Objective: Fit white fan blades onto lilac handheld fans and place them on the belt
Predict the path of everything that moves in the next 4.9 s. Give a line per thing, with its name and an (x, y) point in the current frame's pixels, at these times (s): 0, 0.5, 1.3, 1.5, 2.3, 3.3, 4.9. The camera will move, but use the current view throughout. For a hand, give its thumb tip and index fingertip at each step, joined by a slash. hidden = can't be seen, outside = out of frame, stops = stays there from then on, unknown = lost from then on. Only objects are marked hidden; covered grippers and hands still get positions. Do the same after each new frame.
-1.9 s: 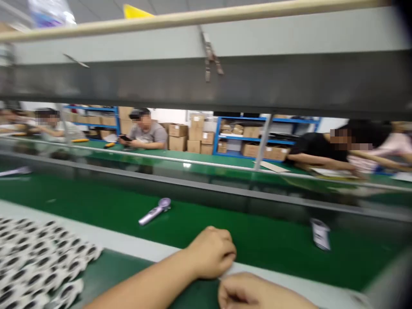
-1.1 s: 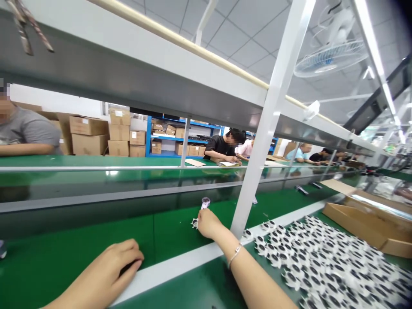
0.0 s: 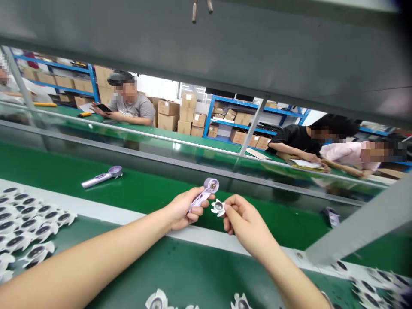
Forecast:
lilac handheld fan: (203, 195) (218, 200) (216, 202) (215, 204) (182, 191) (106, 179) (106, 179)
white fan blade: hidden hidden hidden hidden (186, 195) (120, 180) (120, 180)
lilac handheld fan: (332, 218) (332, 218) (332, 218) (332, 218) (332, 218) (282, 202) hidden
left hand: (205, 189)/(212, 198) (216, 209)/(216, 209) (211, 209)/(220, 196) (210, 210)/(219, 196) (189, 195)/(186, 183) (202, 217)/(202, 218) unknown
right hand: (224, 205)/(225, 211) (236, 204)/(235, 201) (236, 207)/(238, 198) (235, 206)/(239, 196) (222, 216)/(222, 216) (260, 212)/(265, 208) outside

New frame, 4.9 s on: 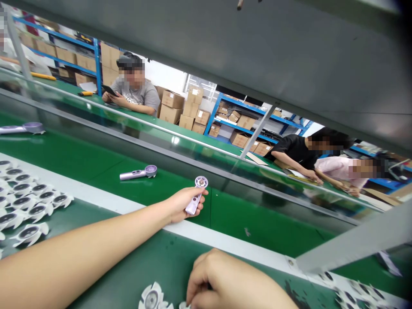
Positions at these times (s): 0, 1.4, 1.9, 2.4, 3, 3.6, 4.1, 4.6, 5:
lilac handheld fan: hidden (226, 203) (217, 201) (194, 190) (120, 161) stops
white fan blade: (185, 306) (232, 210) (223, 209) (179, 188) (132, 165) stops
right hand: outside (236, 207)/(247, 199) (233, 204)/(236, 199) (226, 207)/(229, 200) (218, 255)/(217, 248) (217, 261)/(216, 247) stops

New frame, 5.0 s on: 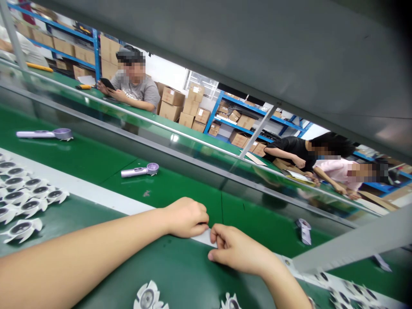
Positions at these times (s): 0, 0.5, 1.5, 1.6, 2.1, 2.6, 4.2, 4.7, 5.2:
lilac handheld fan: (304, 230) (304, 230) (304, 230) (304, 230) (304, 230) (304, 230) hidden (188, 188) (211, 198)
white fan blade: (147, 297) (147, 297) (147, 297) (147, 297) (147, 297) (147, 297) (147, 297) (174, 262) (220, 209)
right hand: (214, 259)/(214, 246) (215, 260)/(215, 246) (212, 262)/(215, 246) (212, 263)/(215, 247) (213, 264)/(215, 244) (211, 263)/(215, 242) (187, 262)/(181, 252) (188, 264)/(184, 262) (229, 211)/(229, 207)

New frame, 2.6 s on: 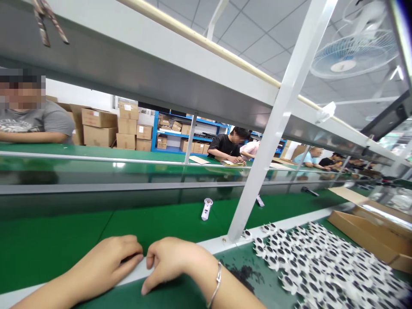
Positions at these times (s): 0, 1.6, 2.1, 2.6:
lilac handheld fan: (207, 209) hidden (111, 228) (141, 225)
white fan blade: outside outside outside (144, 234)
right hand: (146, 300)/(152, 272) outside outside (151, 232)/(155, 226)

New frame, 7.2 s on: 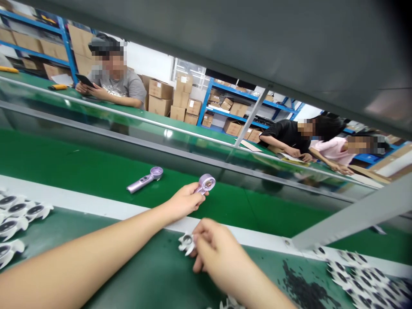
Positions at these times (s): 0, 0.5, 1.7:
lilac handheld fan: (203, 187) (211, 195) (200, 192)
white fan blade: (187, 244) (220, 204) (205, 196)
left hand: (204, 198)/(206, 195) (206, 205)/(222, 188) (202, 201)/(204, 184)
right hand: (198, 236)/(193, 241) (228, 204)/(229, 200) (219, 208)/(218, 205)

